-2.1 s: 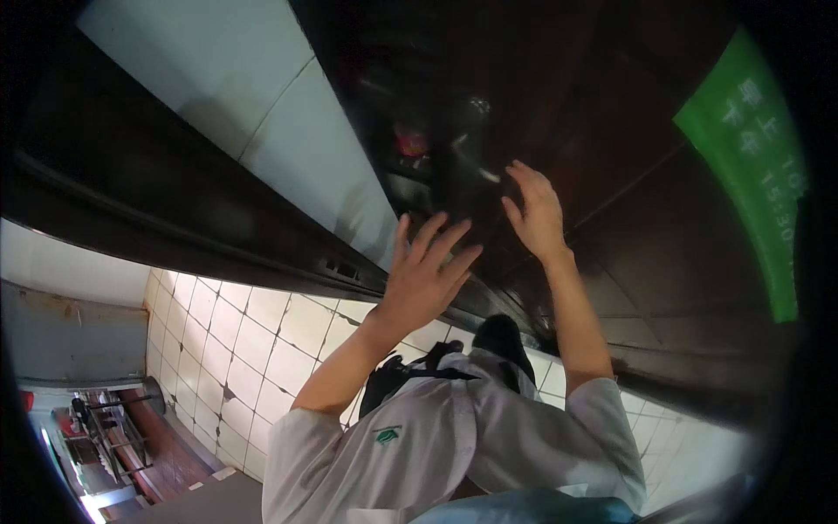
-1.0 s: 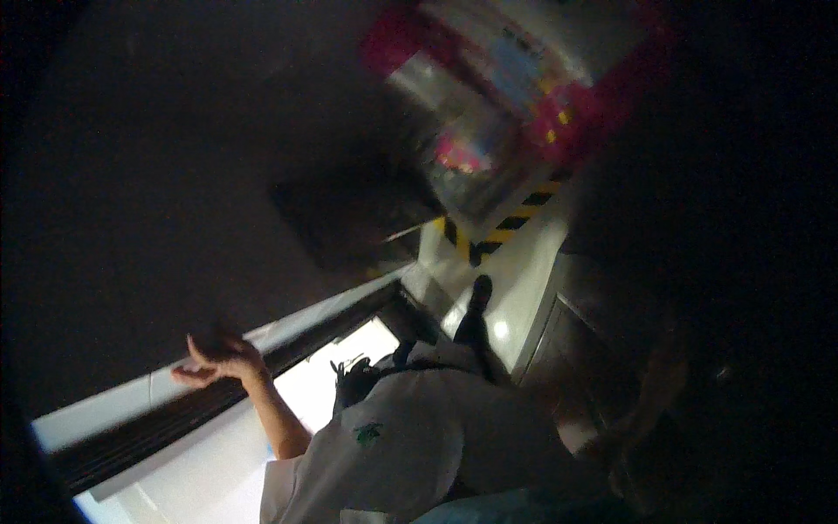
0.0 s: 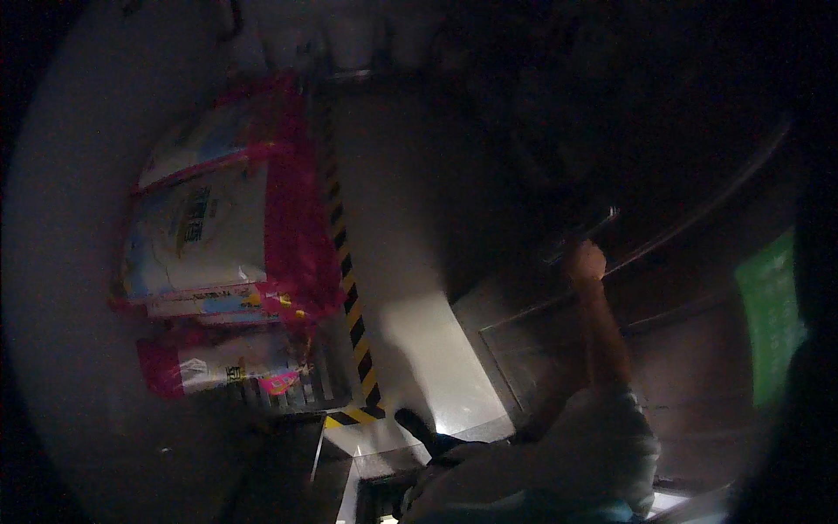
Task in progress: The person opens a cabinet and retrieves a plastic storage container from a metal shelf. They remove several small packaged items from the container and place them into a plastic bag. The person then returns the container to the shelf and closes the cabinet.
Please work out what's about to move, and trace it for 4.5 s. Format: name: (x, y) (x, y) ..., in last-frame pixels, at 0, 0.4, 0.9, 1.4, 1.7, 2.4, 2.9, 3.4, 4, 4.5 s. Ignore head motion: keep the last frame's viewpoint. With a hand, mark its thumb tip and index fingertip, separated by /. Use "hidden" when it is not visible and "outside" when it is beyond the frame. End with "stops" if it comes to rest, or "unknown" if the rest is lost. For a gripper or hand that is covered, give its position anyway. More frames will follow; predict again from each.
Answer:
dark brown door: (628, 327) (589, 325) (632, 347) (605, 316) (626, 325) (671, 346) (673, 342) (689, 315) (661, 304) (651, 310)
left hand: (256, 513)/outside outside outside outside unknown
right hand: (566, 240)/(573, 247) (582, 249)/(595, 243) (618, 253)/(628, 248) (585, 237)/(596, 231) (575, 235)/(581, 225) (665, 272)/(670, 284) (664, 278)/(666, 293) (667, 286)/(665, 300) (666, 297)/(669, 307) (665, 301)/(669, 314)

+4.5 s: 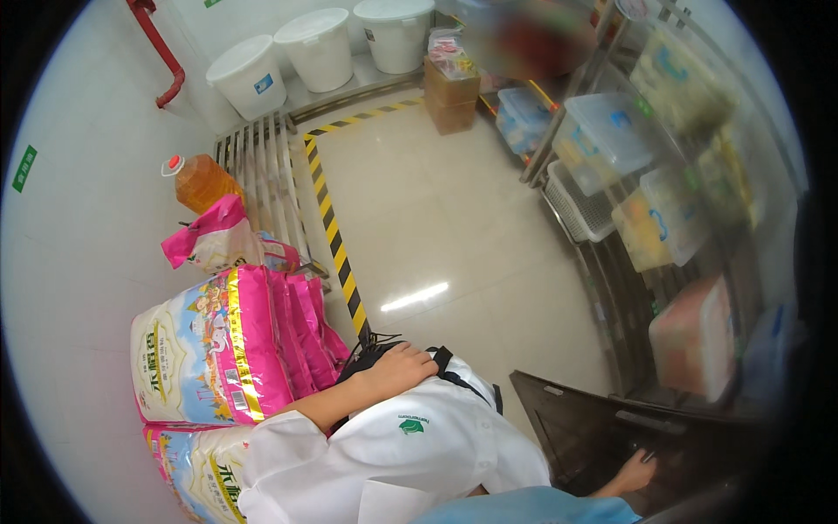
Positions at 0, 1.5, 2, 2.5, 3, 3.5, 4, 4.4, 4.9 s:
dark brown door: (628, 452) (623, 437) (620, 436) (611, 447) (629, 461) (699, 180) stops
left hand: (424, 377)/(432, 371) (398, 397)/(433, 376) unknown
right hand: (645, 450)/(648, 458) (649, 450)/(653, 460) (645, 454)/(649, 465) (639, 460)/(645, 469) (632, 465)/(639, 473) (580, 422)/(591, 416) (584, 291)/(582, 292) (620, 181)/(615, 194) (621, 179)/(628, 188)

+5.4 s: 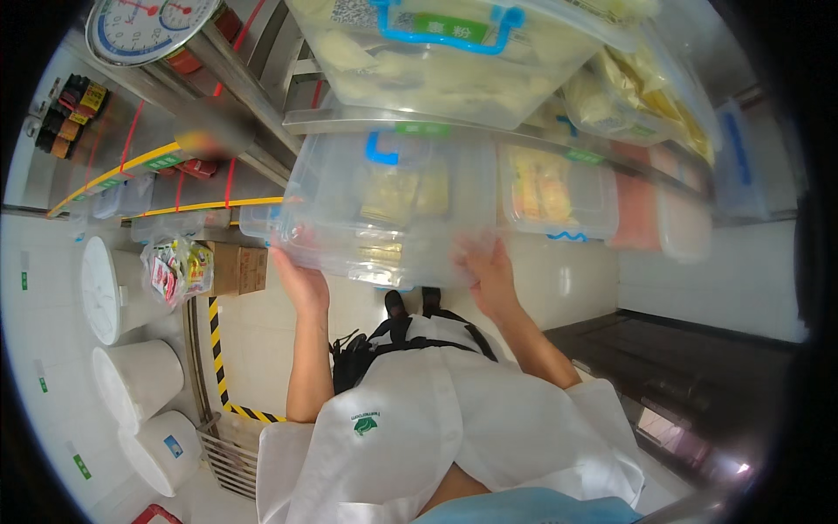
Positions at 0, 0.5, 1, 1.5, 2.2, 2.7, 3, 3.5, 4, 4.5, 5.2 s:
clear plastic storage container: (393, 210) (400, 235) (378, 264) (382, 259) (391, 259) (392, 257) (394, 258) (394, 244) (403, 244) (401, 237) (410, 241)
clear lid with blue handle: (397, 170) (400, 200) (365, 248) (366, 247) (381, 239) (386, 233) (387, 221) (554, 194) (536, 189) stops
empty crumpled clear plastic bag: hidden hidden hidden hidden hidden hidden hidden (390, 205) (390, 205) (368, 223) (246, 388)
left hand: (278, 247)/(283, 227) (322, 292)/(332, 283) (284, 323)/(287, 317) (289, 327)/(293, 322) (292, 325)/(302, 315) (301, 333)/(308, 319) (304, 327)/(314, 315) (319, 321)/(321, 321) (335, 328)/(338, 323) (326, 336)/(334, 320) (273, 387)/(257, 379)
right hand: (470, 256)/(480, 233) (448, 323)/(456, 318) (430, 157)/(444, 142) (414, 145)/(417, 138) (454, 249)/(471, 229) (462, 246)/(479, 219) (480, 225)/(496, 200) (619, 174)/(621, 171) (472, 253)/(467, 224) (377, 272)/(369, 268) (404, 254)/(412, 253)

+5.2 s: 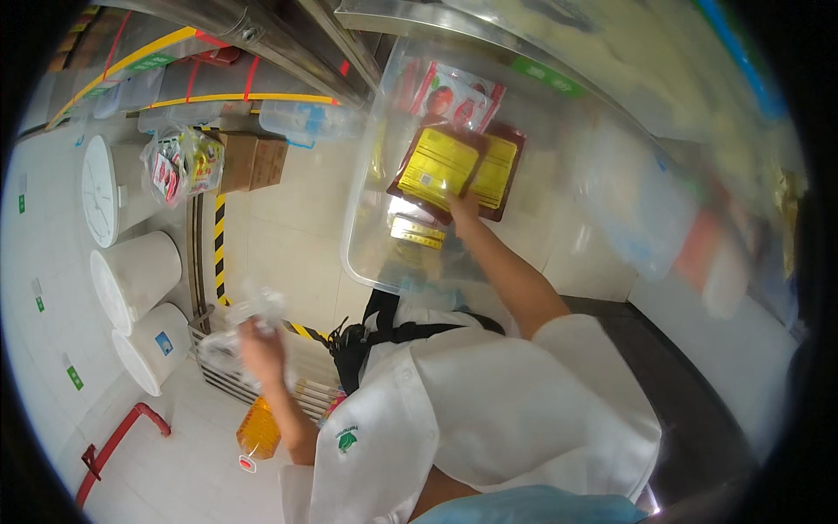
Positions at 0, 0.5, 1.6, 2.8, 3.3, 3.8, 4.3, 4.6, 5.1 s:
clear plastic storage container: (458, 177) (462, 179) (495, 183) (531, 197) (544, 198) stops
empty crumpled clear plastic bag: (245, 334) (358, 301) (383, 296) (426, 313) (453, 321) (404, 325) (231, 314) (193, 248) (154, 222)
brown packet with yellow label: (437, 168) (482, 177) (506, 177) (542, 186) stops
red and white tomato sauce packet: (457, 100) (457, 100) (457, 100) (535, 87) (563, 88) (558, 144) hidden hidden hidden
left hand: (275, 328)/(258, 318) (361, 270)/(360, 266) (400, 271)/(394, 259) (433, 298)/(409, 269) (462, 305)/(438, 281) (400, 313)/(391, 302) (222, 274)/(202, 254) (194, 202)/(174, 174) (189, 186)/(186, 164)
right hand: (448, 191)/(456, 190) (479, 181)/(504, 180) (471, 189)/(469, 159) (551, 97)/(565, 99) (580, 85)/(588, 82) (535, 187)/(529, 178) (265, 245)/(265, 238) (240, 190)/(241, 182) (212, 182)/(225, 172)

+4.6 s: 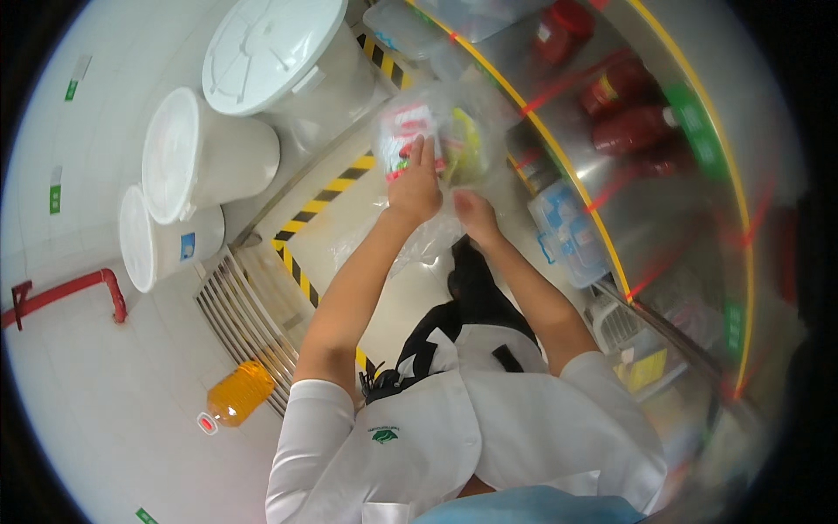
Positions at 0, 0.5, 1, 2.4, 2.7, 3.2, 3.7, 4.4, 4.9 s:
empty crumpled clear plastic bag: (406, 242) (354, 172) (389, 206) (473, 397) (480, 400) (527, 420) (533, 441) (523, 429) (522, 435)
plastic bag full of packets: (435, 144) (436, 133) (477, 147) (548, 285) (549, 295) (587, 329) (602, 338) (585, 325) (589, 326)
red and white tomato sauce packet: hidden hidden hidden (669, 226) (695, 231) (668, 313) (668, 313) (637, 311) (636, 314)
red and white tomato sauce packet: (410, 138) (410, 138) (430, 164) (629, 346) stops
left hand: (428, 189)/(428, 140) (416, 160)/(424, 132) (380, 161)/(389, 151) (455, 353)/(446, 334) (450, 362)/(442, 343) (511, 397)/(512, 374) (518, 418)/(518, 389) (507, 407)/(505, 380) (509, 410)/(509, 378)
right hand: (451, 204)/(454, 197) (413, 164)/(426, 164) (423, 192)/(431, 187) (668, 257)/(677, 260) (689, 275)/(693, 277) (637, 322)/(645, 310) (648, 311)/(667, 307) (633, 320)/(639, 317) (627, 321)/(648, 327)

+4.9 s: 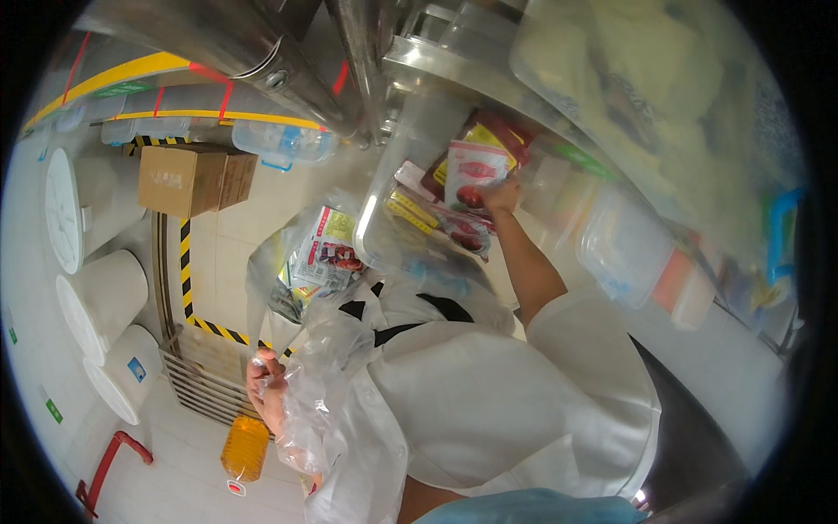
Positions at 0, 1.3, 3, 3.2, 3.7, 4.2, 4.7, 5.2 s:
empty crumpled clear plastic bag: (321, 393) (324, 385) (326, 383) (335, 390) (332, 390) (332, 400) (334, 401) (348, 394)
plastic bag full of packets: (312, 262) (309, 264) (282, 287) (308, 271) (304, 259) (305, 253) (302, 262) (302, 268)
red and white tomato sauce packet: (475, 177) (468, 104) (468, 104) (468, 104) hidden hidden hidden hidden
red and white tomato sauce packet: (467, 232) (497, 171) (339, 260) (463, 218) (471, 104) (463, 111) (456, 114) (456, 114)
left hand: (281, 378)/(268, 351) (287, 376)/(277, 349) (300, 375)/(278, 338) (304, 371)/(282, 341) (299, 380)/(277, 349) (301, 388)/(281, 354) (306, 387)/(283, 350) (317, 400)/(279, 348)
right hand: (473, 189)/(509, 179) (506, 174)/(512, 169) (391, 265)/(386, 263) (502, 221)/(505, 227) (510, 113)/(506, 108) (497, 108)/(504, 103) (453, 177)/(451, 164) (333, 247)/(307, 231)

